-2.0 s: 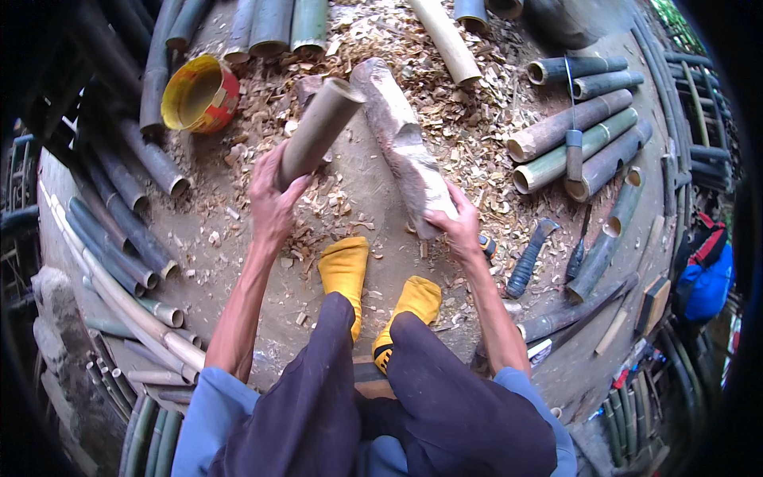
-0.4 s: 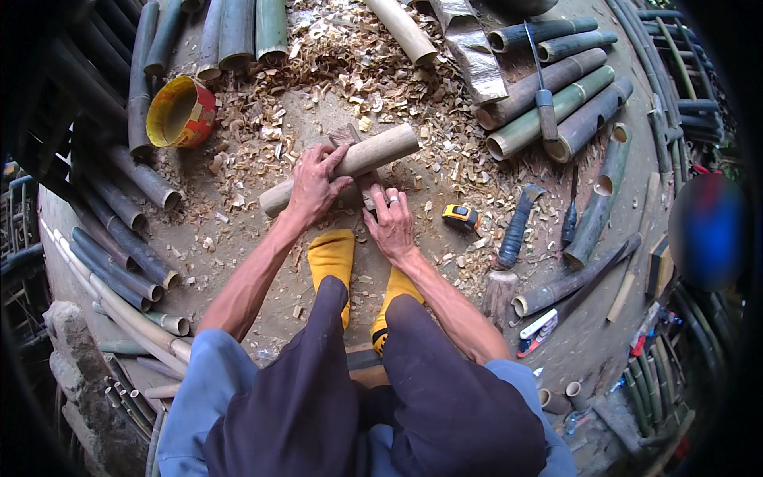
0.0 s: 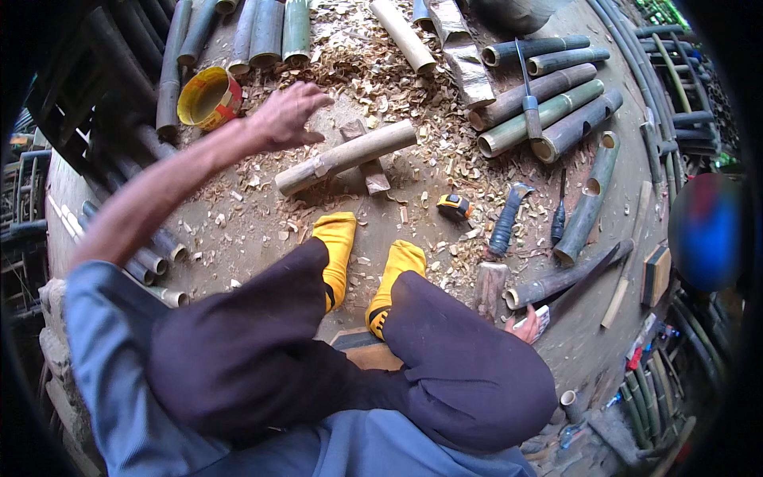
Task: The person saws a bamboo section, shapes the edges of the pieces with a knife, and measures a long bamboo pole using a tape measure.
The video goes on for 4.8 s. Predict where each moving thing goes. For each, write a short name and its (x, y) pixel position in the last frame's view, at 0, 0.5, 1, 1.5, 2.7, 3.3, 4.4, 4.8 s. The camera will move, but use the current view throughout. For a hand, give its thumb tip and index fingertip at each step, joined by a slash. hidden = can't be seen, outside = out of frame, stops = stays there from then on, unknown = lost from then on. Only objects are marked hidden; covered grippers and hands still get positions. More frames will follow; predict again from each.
pale bamboo tube: (347, 156) (355, 122) (360, 149) (370, 146) stops
white-handled hand saw: (560, 301) (560, 305) (570, 306) (570, 210) (418, 176) (429, 209) (408, 165) (409, 166)
left hand: (328, 141)/(335, 97) (353, 144)/(357, 110) (372, 162)/(377, 126) (380, 158)/(379, 129) (393, 142)/(384, 134) (392, 143)/(383, 136) (393, 156)/(385, 138) (393, 156)/(385, 138)
right hand: (512, 318)/(530, 305) (510, 346)/(533, 332) (524, 337)/(542, 332) (556, 318)/(578, 300) (453, 271)/(464, 243) (452, 285)/(459, 255) (441, 268)/(447, 242) (441, 266)/(447, 238)

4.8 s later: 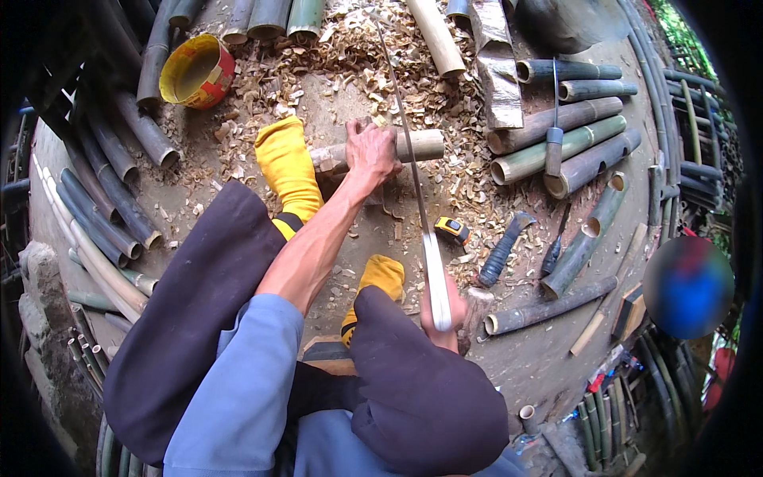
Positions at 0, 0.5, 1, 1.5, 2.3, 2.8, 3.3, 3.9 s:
white-handled hand saw: (420, 200) (419, 167) (413, 150) (415, 172) (414, 162) (415, 152) (411, 165) (428, 247)
right hand: (430, 296)/(441, 272) (427, 267)/(435, 247) (424, 253)/(435, 228) (423, 266)/(438, 236) (424, 250)/(431, 232) (420, 257)/(433, 231) (421, 261)/(435, 237) (427, 298)/(437, 280)

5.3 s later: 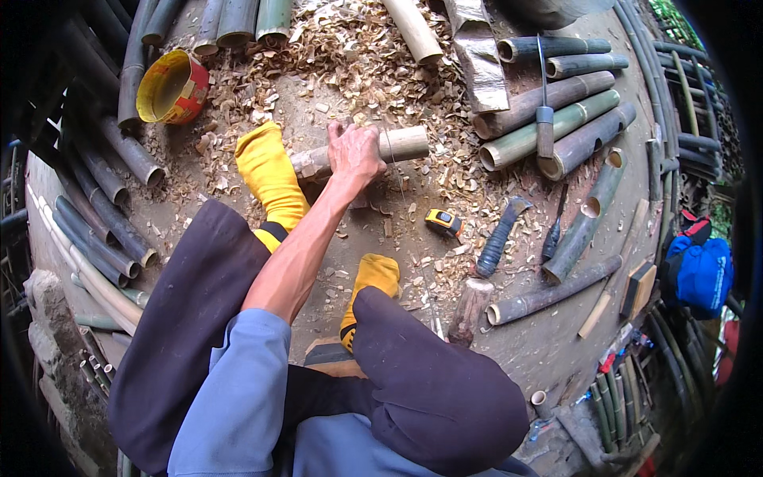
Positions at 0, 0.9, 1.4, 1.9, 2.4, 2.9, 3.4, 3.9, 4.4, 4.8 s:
pale bamboo tube: (355, 153) (359, 151) (337, 158) (333, 158) (341, 156) (263, 181) (201, 233) (195, 243) (140, 250) (259, 161)
large notched wooden block: (478, 52) (478, 52) (478, 52) (478, 52) (478, 52) (478, 52) (466, 39) (292, 167) (355, 149) (355, 149)
white-handled hand saw: (415, 253) (421, 247) (495, 245) (558, 320) (590, 290) stops
short bamboo offcut: hidden hidden (404, 115) (404, 115) (404, 115) outside hidden hidden hidden hidden
left hand: (378, 165)/(371, 143) (374, 161)/(367, 140) (370, 160)/(367, 138) (206, 106)/(233, 71) (313, 188)/(312, 148) (278, 206)/(273, 181) (219, 243)/(205, 227) (216, 240)/(201, 232) (172, 223)/(153, 199) (296, 176)/(273, 136)
right hand: (423, 294)/(430, 276) (424, 303)/(432, 286) (479, 304)/(490, 294) (517, 352)/(529, 348) (481, 196)/(477, 166) (493, 41)/(499, 18) (463, 103)/(498, 65) (366, 175)/(352, 130) outside (556, 197)/(573, 161)

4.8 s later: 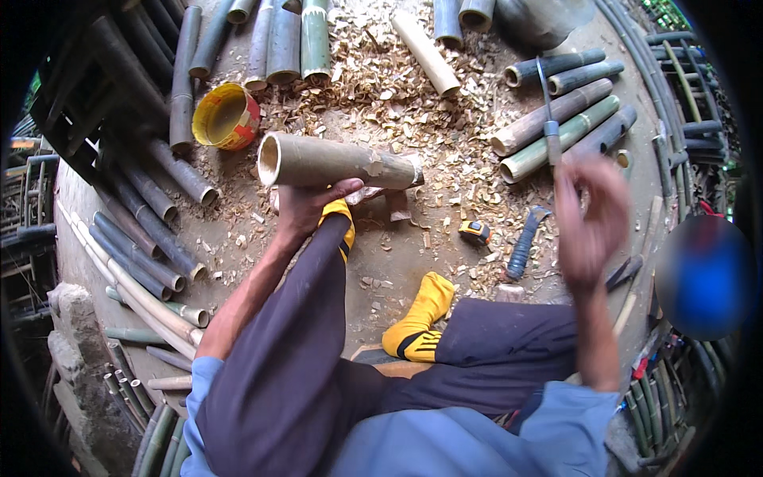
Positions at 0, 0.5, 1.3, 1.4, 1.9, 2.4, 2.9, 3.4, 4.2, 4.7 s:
pale bamboo tube: (340, 165) (379, 147) (379, 171) (382, 171) (379, 170) (373, 181) (376, 181) (382, 178) (355, 163) (352, 162)
machete with blue-banded handle: (550, 117) (564, 119) (448, 142) (400, 140) (409, 155) (430, 147) (501, 149) (605, 181) (445, 145) (533, 131)
left hand: (364, 183)/(343, 150) (363, 190)/(343, 142) (378, 203)/(369, 152) (381, 203)/(372, 150) (378, 204)/(371, 152) (374, 215)/(376, 163) (378, 214)/(383, 163) (384, 206)/(386, 156) (368, 186)/(340, 145) (375, 186)/(340, 144)
right hand: (567, 184)/(576, 155) (555, 138)/(571, 120) (412, 218)/(439, 193) (408, 213)/(429, 197) (410, 220)/(425, 210) (430, 226)/(439, 218) (450, 235)/(466, 211) (459, 221)/(467, 198) (434, 229)/(443, 210) (426, 226)/(448, 195)

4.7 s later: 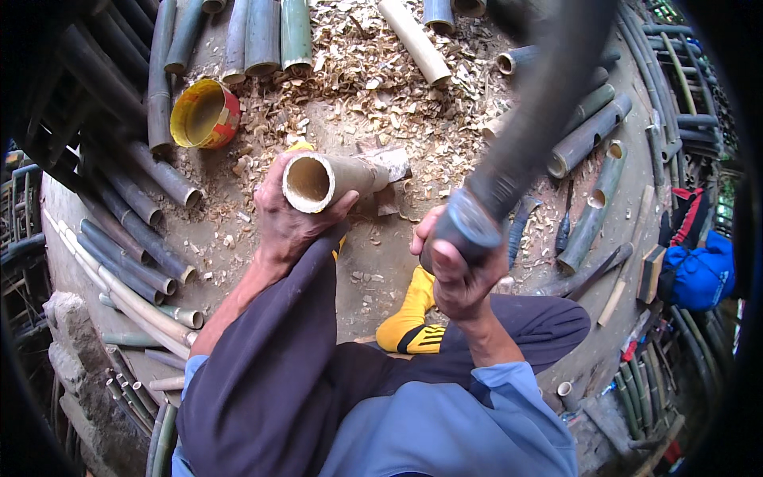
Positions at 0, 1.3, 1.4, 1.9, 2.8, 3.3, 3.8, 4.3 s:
pale bamboo tube: (334, 179) (349, 198) (355, 196) (375, 207) (369, 200) (358, 205) (369, 216) (350, 192)
machete with blue-banded handle: (525, 137) (522, 137) (546, 145) (403, 168) (399, 160) (408, 152) (460, 136) (463, 129)
left hand: (358, 194)/(319, 152) (360, 221)/(350, 172) (363, 220)/(354, 171) (370, 224)/(375, 175) (368, 227)/(374, 179) (367, 227)/(370, 178) (364, 237)/(380, 192) (364, 217)/(347, 168)
right hand: (413, 241)/(435, 204) (446, 237)/(458, 198) (428, 231)/(444, 199) (424, 223)/(427, 211) (400, 229)/(416, 221) (413, 234)/(426, 222) (427, 237)/(435, 217) (421, 230)/(445, 191)

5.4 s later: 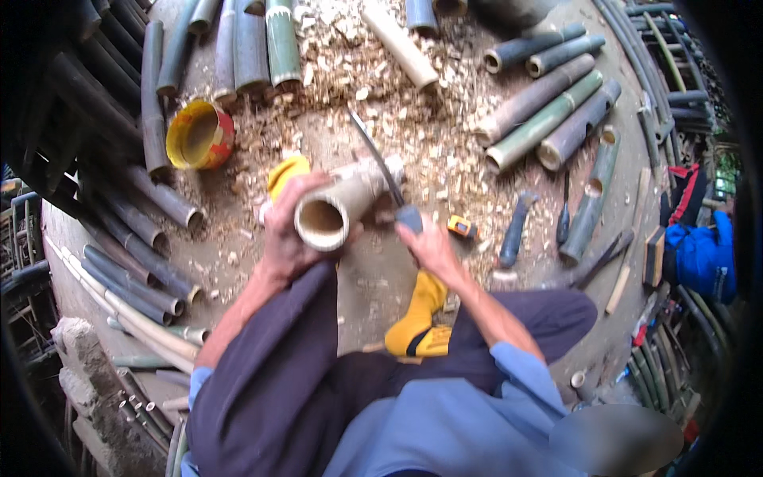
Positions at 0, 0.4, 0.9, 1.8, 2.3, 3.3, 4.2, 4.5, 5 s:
pale bamboo tube: (339, 205) (338, 207) (331, 202) (338, 195) (341, 193) (301, 178) (306, 176) (311, 187) (306, 175)
machete with blue-banded handle: (384, 171) (375, 187) (378, 148) (401, 134) (395, 137) (401, 147) (422, 135) (379, 163) (402, 142)
left hand: (360, 231)/(333, 184) (359, 225)/(328, 186) (357, 219)/(320, 183) (359, 222)/(324, 182) (361, 219)/(325, 184) (251, 158)/(239, 152) (261, 168)/(243, 148) (270, 183)/(251, 156) (260, 176)/(240, 150)
right hand: (394, 227)/(406, 217) (382, 233)/(402, 209) (385, 222)/(403, 211) (400, 225)/(411, 209) (402, 221)/(414, 210) (393, 233)/(414, 207) (397, 206)/(421, 190) (390, 212)/(404, 203) (401, 208)/(418, 196)

